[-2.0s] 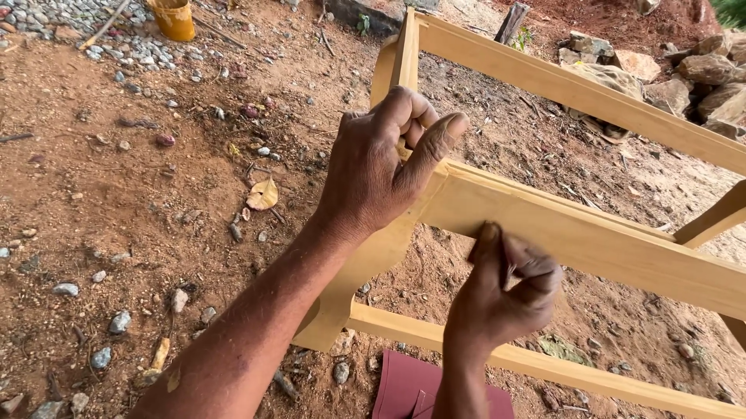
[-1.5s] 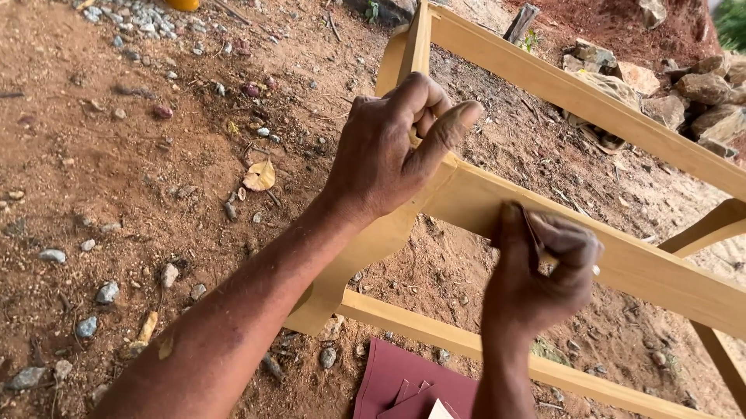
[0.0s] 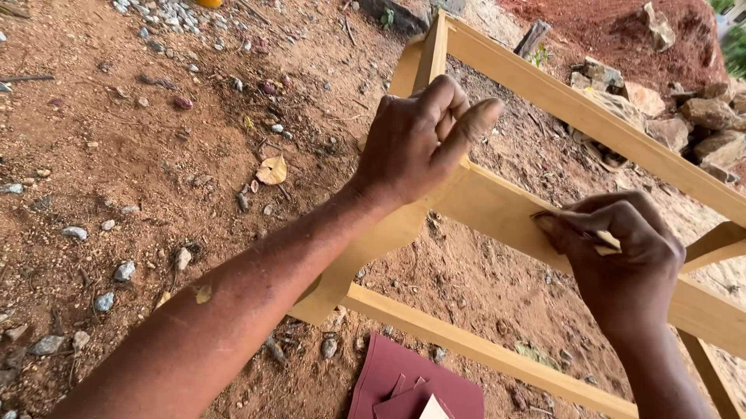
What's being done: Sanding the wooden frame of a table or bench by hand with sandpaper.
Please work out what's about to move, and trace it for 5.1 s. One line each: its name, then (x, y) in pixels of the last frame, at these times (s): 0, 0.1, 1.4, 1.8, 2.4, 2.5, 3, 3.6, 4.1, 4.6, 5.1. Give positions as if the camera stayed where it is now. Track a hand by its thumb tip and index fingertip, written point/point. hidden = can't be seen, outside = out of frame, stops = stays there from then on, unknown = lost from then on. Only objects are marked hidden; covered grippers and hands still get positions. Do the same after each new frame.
small folded maroon sandpaper piece: (571, 229) (558, 219) (495, 188) (508, 197) (556, 226) (525, 211) (523, 213) (538, 226) (500, 211) (538, 233) (551, 256)
left hand: (483, 115)/(451, 127) (485, 117)/(454, 126) (481, 115)/(452, 127) (477, 115)/(446, 126) (489, 121)/(455, 130) (489, 119)/(460, 126) (475, 116)/(451, 126) (490, 125)/(463, 132) (482, 126)/(455, 134) (485, 128)/(455, 133) (482, 135)/(459, 138)
right hand: (554, 219)/(570, 226) (525, 205)/(547, 206) (476, 186)/(499, 182) (489, 196)/(515, 199) (528, 208)/(561, 225) (502, 196)/(532, 214) (507, 202)/(539, 209) (510, 213)/(545, 218) (487, 195)/(510, 206) (518, 223)/(543, 229) (530, 246)/(562, 262)

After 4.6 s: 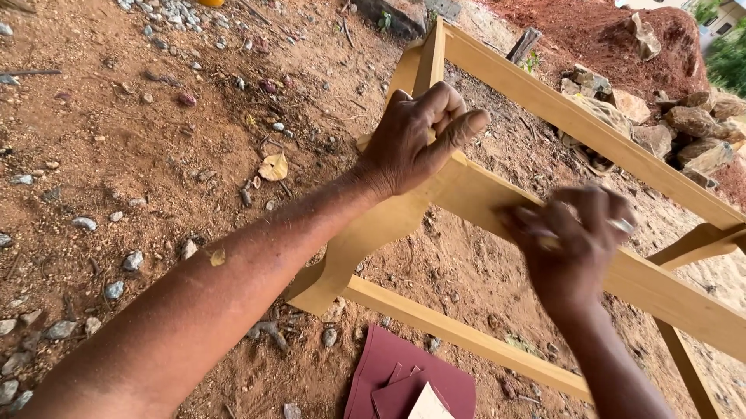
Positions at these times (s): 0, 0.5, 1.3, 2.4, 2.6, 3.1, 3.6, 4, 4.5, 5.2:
small folded maroon sandpaper piece: (525, 223) (537, 245) (537, 254) (471, 219) (488, 232) (460, 212) (474, 199) (485, 197) (455, 203) (474, 195)
left hand: (475, 125)/(448, 130) (473, 130)/(451, 134) (464, 126)/(445, 129) (465, 119)/(446, 121) (466, 119)/(449, 122) stops
right hand: (506, 215)/(529, 220) (517, 237)/(547, 251) (510, 242)/(536, 241) (450, 209)/(473, 224) (463, 214)/(490, 231) (455, 203)/(464, 217) (481, 173)/(480, 201) (485, 175)/(489, 203) (461, 183)/(465, 202) (474, 175)/(477, 199)

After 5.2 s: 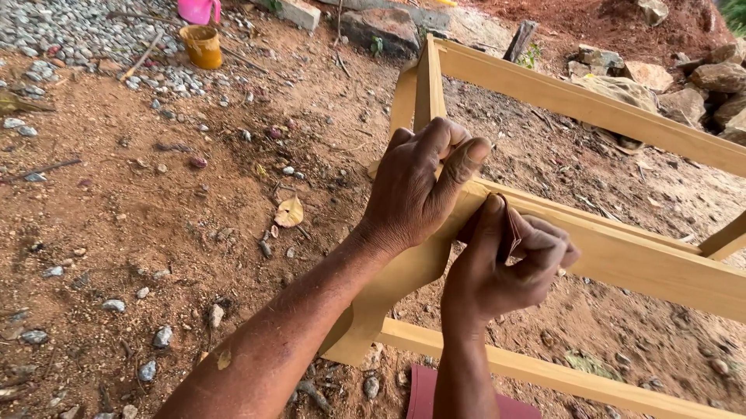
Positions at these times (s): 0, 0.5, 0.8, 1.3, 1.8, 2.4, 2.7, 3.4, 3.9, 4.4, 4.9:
small folded maroon sandpaper piece: (501, 227) (477, 244) (473, 253) (498, 223) (481, 242) (487, 277) (504, 387) (489, 401) (481, 398) (475, 397) (481, 399)
left hand: (475, 151)/(462, 150) (472, 150)/(459, 149) (475, 147)/(464, 144) (473, 150)/(461, 147) (475, 146)/(464, 146) (482, 145)/(471, 145) (497, 147)/(488, 143) outside (660, 306)/(694, 246) (597, 278)/(531, 207) (566, 319)/(575, 248)
right hand: (497, 204)/(506, 231) (479, 220)/(487, 238) (471, 226)/(475, 247) (504, 194)/(509, 232) (485, 217)/(491, 243) (473, 249)/(486, 266) (487, 372)/(501, 378) (475, 378)/(482, 391) (476, 375)/(484, 390) (478, 373)/(480, 384) (484, 375)/(488, 387)

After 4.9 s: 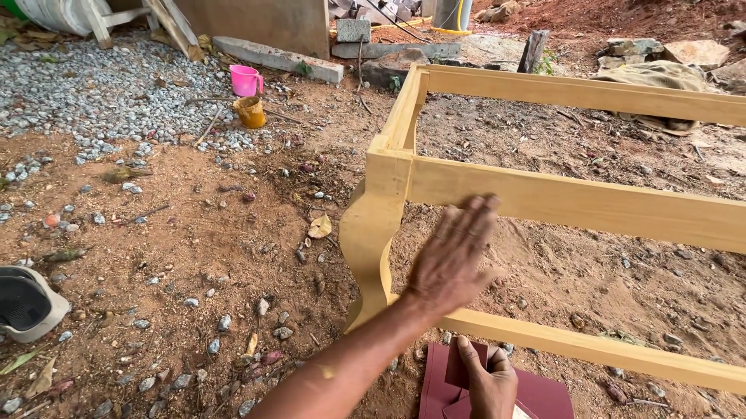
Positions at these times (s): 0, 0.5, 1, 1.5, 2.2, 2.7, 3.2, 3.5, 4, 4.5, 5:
small folded maroon sandpaper piece: (466, 362) (466, 364) (463, 363) (462, 362) (460, 362) (465, 358) (474, 355) (468, 358) (460, 363) (463, 367) (407, 239)
left hand: (502, 269)/(489, 206) (468, 272)/(459, 210) (462, 266)/(451, 204) (462, 261)/(454, 197) (461, 260)/(451, 201) (442, 291)/(439, 242) (410, 177)/(385, 121) (434, 150)/(420, 150) (409, 141)/(410, 133) (398, 192)/(368, 162) (391, 257)/(350, 196)
right hand: (467, 340)/(473, 352) (465, 342)/(469, 351) (462, 342)/(467, 351) (459, 341)/(465, 351) (457, 341)/(462, 351) (475, 337)/(476, 346) (457, 355)/(483, 333) (461, 353)/(465, 351) (460, 353)/(461, 348) (459, 365)/(460, 356) (409, 239)/(406, 226)

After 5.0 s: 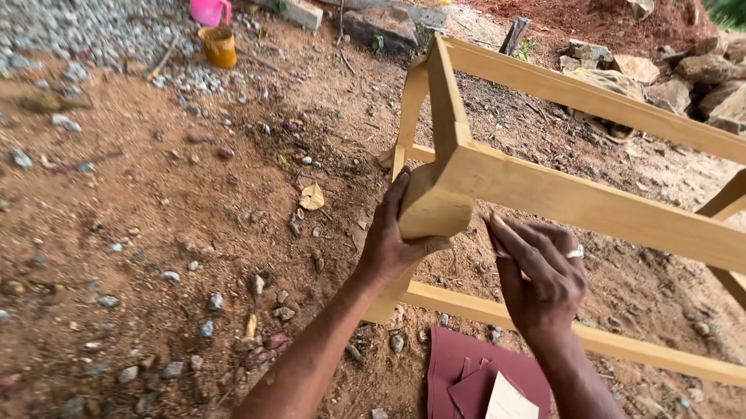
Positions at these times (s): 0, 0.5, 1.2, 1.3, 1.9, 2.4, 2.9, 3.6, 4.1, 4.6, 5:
small folded maroon sandpaper piece: (494, 235) (449, 222) (453, 214) (447, 213) (457, 217) (418, 214) (432, 215) (426, 214) (448, 211) (412, 202) (420, 203)
left hand: (449, 248)/(403, 174) (434, 241)/(392, 177) (437, 248)/(395, 183) (441, 248)/(394, 184) (440, 245)/(394, 184) (430, 250)/(390, 182) (426, 250)/(390, 180) (426, 249)/(395, 182) (420, 246)/(388, 182) stops
right hand: (495, 234)/(496, 221) (444, 229)/(443, 207) (462, 218)/(441, 202) (452, 220)/(445, 198) (464, 219)/(445, 206) (441, 219)/(420, 200) (441, 230)/(423, 221) (430, 220)/(420, 200) (446, 219)/(437, 201) (425, 208)/(411, 193) (438, 205)/(419, 190)

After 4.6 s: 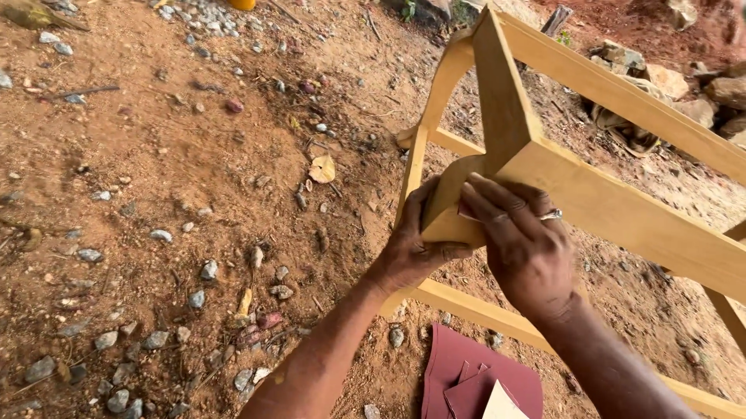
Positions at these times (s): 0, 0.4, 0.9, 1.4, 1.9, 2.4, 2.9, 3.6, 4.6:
small folded maroon sandpaper piece: (469, 206) (480, 210) (519, 222) (472, 229) (516, 219) (503, 227) (496, 224) (486, 221) hidden
left hand: (463, 255)/(433, 177) (465, 255)/(434, 177) (468, 256)/(434, 177) (465, 264)/(430, 179) (455, 224)/(446, 199) (398, 202)/(376, 175) (373, 190)/(345, 162) (373, 178)/(346, 156) (433, 232)/(431, 194)
right hand: (482, 215)/(470, 197) (501, 214)/(483, 195) (521, 229)/(511, 205) (486, 221)/(474, 210) (465, 251)/(473, 213) (419, 265)/(458, 209) (405, 290)/(430, 240) (399, 265)/(447, 212) (397, 304)/(423, 247)

